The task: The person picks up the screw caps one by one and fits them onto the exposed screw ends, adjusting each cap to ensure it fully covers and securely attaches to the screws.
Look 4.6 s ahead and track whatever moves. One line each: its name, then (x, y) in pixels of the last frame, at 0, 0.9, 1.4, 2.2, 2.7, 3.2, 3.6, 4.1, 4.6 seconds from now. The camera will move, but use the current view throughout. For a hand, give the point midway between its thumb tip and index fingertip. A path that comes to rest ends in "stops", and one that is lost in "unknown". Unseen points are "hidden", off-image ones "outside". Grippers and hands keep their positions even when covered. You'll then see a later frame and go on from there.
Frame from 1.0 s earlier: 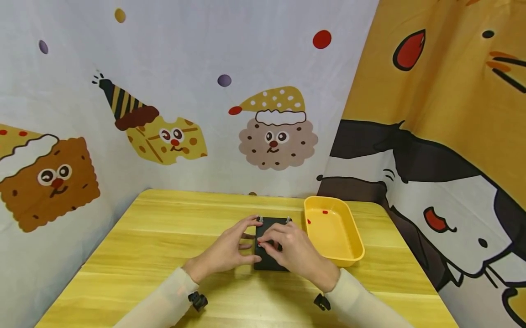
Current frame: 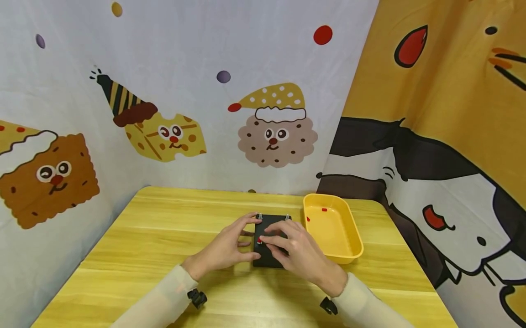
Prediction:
right hand: (265, 245) (289, 226) (306, 216) (313, 211) (314, 214) (313, 216) stops

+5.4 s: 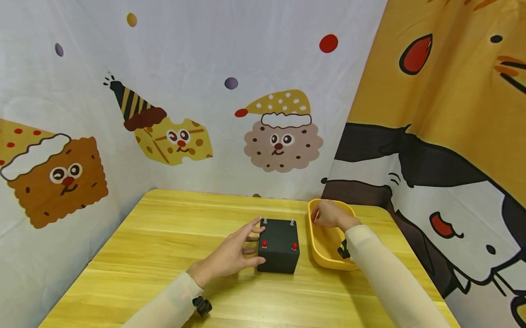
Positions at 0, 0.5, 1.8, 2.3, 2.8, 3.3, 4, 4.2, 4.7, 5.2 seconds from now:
red screw cap: (314, 220) (315, 219) (311, 216) (306, 215) (302, 214) (294, 213) (284, 214) (280, 213) (273, 212) (269, 212)
right hand: (316, 223) (317, 222) (314, 220) (308, 218) (302, 218) (293, 216) (284, 216) (280, 216) (273, 215) (269, 216)

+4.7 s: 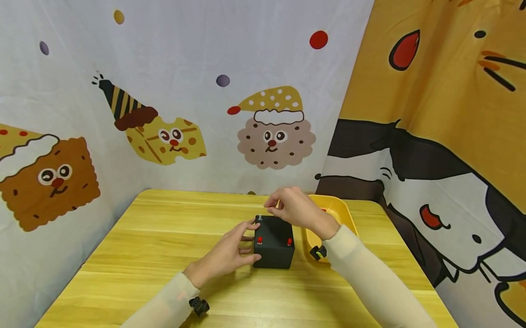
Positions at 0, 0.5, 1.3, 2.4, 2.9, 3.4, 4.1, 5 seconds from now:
red screw cap: (267, 209) (263, 209) (260, 213) (259, 216) stops
right hand: (267, 211) (263, 213) (259, 216) (259, 217) (259, 218) (260, 218) (262, 209) (283, 204)

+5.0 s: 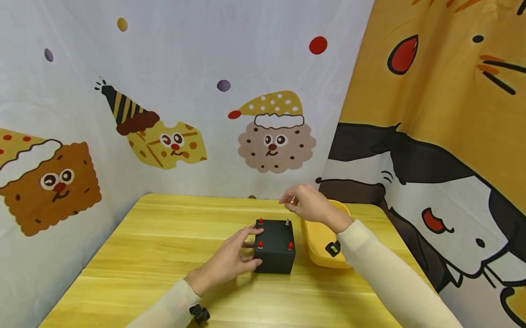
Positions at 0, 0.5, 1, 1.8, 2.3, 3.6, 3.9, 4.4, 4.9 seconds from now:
right hand: (284, 207) (298, 204) (309, 206) (319, 209) (321, 213) (330, 218) (332, 218) (328, 217) (325, 215)

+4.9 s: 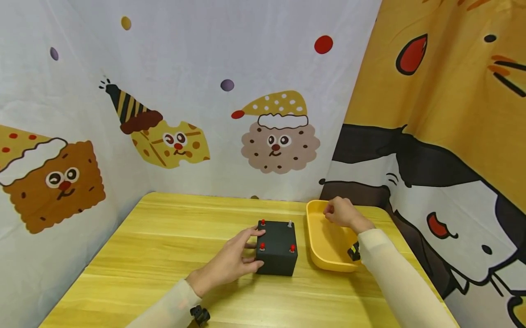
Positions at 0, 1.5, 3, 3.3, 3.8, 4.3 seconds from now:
red screw cap: (325, 214) (318, 215) (311, 222) (307, 221) (304, 220) (299, 219)
right hand: (328, 217) (319, 216) (313, 225) (308, 225) (303, 222) (299, 222)

